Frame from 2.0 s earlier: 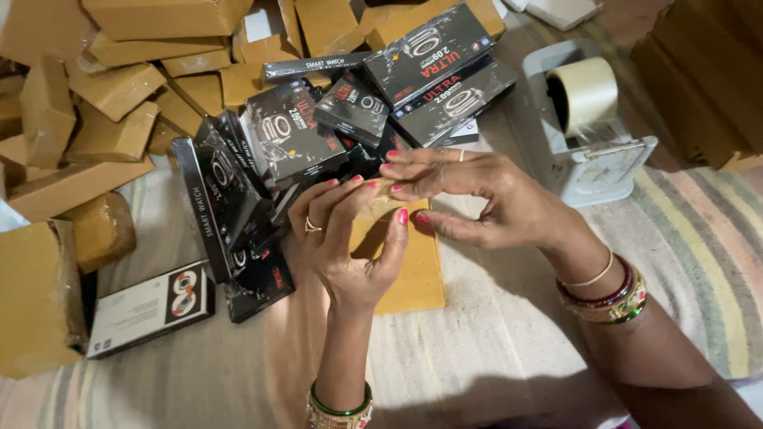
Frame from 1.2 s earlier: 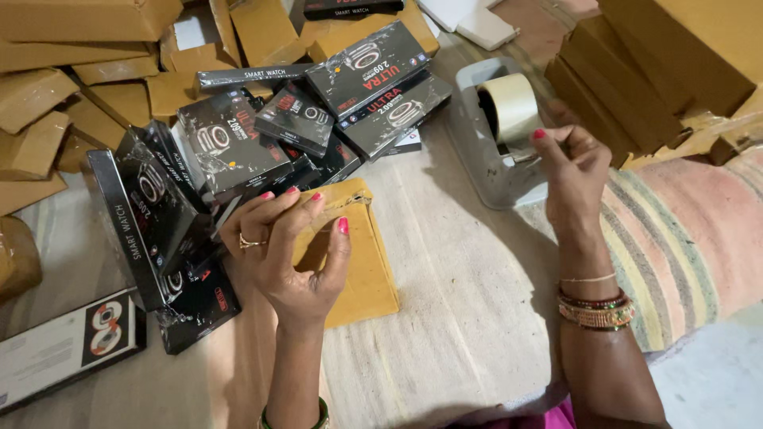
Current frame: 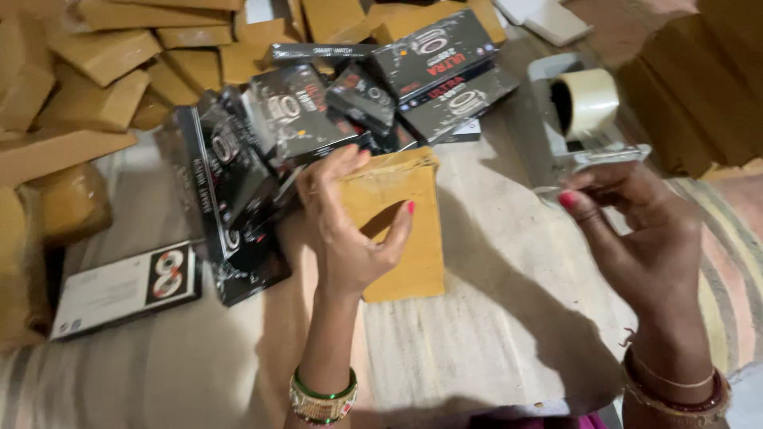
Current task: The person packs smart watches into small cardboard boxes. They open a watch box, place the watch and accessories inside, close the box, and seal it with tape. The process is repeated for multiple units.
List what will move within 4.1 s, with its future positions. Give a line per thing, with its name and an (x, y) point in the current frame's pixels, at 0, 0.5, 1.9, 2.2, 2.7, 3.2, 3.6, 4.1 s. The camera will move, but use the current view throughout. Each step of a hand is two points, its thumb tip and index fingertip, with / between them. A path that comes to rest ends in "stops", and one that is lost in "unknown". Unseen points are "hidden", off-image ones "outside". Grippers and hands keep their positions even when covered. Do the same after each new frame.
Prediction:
taped brown cardboard box: (397, 229) (391, 246) (414, 231) (433, 214) (424, 241) (447, 223) (420, 244) (435, 238)
strip of clear tape: (551, 191) (368, 171) hidden hidden hidden hidden hidden hidden
left hand: (405, 199)/(362, 156) (396, 214)/(363, 158) (398, 172)/(380, 133) (432, 237)/(368, 196) (394, 233)/(350, 212) (380, 244)/(341, 216) (374, 274)/(346, 266) (320, 273)/(338, 234)
right hand: (562, 197)/(573, 183) (388, 180)/(389, 154) (409, 157)/(403, 140) (463, 153)/(469, 131) (431, 188)/(446, 149) (372, 267)/(358, 220) (434, 189)/(460, 152) (516, 119)/(483, 137)

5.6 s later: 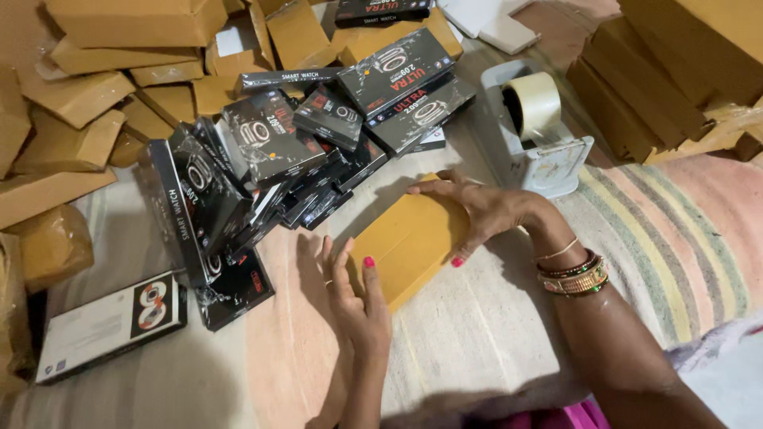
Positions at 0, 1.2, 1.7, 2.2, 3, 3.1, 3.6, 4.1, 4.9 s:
black Ultra smart watch box: (423, 116) (423, 116) (418, 102) (448, 86) (417, 228) (416, 225) (417, 222) (419, 245) (426, 243)
left hand: (369, 262)/(351, 243) (345, 272)/(339, 255) (354, 267)/(350, 256) (355, 267)/(352, 256) (452, 272)/(428, 226) (454, 257)/(426, 212) (403, 217)/(351, 199) (357, 241)/(318, 214) (382, 217)/(359, 196)

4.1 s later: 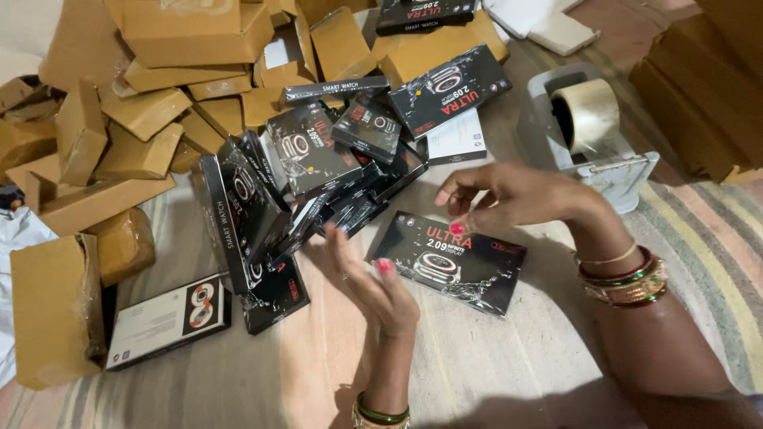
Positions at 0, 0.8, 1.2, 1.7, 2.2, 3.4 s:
black Ultra smart watch box: (451, 262) (460, 257) (468, 269) (463, 253) (463, 260) (514, 154)
open brown cardboard box: (197, 33) (197, 33) (197, 33) (184, 27) (189, 25) (442, 265)
left hand: (388, 255)/(352, 227) (415, 230)/(393, 208) (318, 68)/(290, 69) (256, 29)/(199, 62) (163, 50)/(189, 60) (451, 322)/(421, 253)
right hand: (462, 229)/(443, 205) (459, 253)/(448, 209) (447, 253)/(447, 240) (441, 240)/(442, 238) (441, 239)/(437, 236) (514, 167)/(479, 155)

